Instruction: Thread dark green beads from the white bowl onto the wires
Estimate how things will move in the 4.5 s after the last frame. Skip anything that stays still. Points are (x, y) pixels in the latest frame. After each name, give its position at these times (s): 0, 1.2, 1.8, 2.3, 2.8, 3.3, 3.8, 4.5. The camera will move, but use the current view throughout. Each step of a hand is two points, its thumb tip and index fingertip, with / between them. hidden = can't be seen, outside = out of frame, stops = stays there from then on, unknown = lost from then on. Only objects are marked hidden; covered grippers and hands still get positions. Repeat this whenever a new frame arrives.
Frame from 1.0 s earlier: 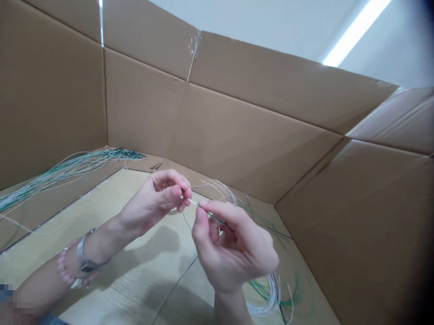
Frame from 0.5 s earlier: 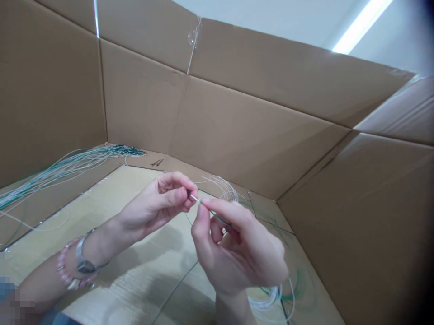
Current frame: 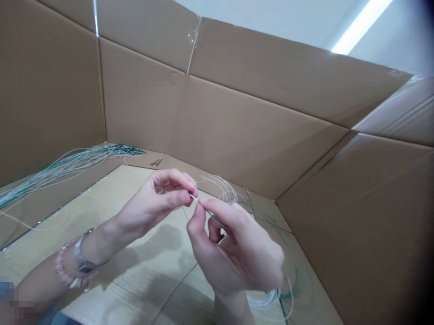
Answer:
thin wire strung with dark green beads: (222, 237) (226, 240) (222, 229) (221, 235) (222, 235) (200, 239) (177, 226) (180, 225)
left hand: (195, 196)/(191, 189) (195, 199)/(194, 193) (188, 196)/(193, 191) (186, 199)/(190, 189) (183, 200)/(195, 194) (187, 194)/(190, 201) (170, 166)/(154, 174) (165, 181)/(161, 176)
right hand: (205, 198)/(199, 202) (206, 201)/(198, 212) (201, 200)/(197, 204) (202, 200)/(197, 204) (199, 199)/(195, 202) (193, 195)/(191, 196) (183, 201)/(187, 203) (184, 169)/(183, 179)

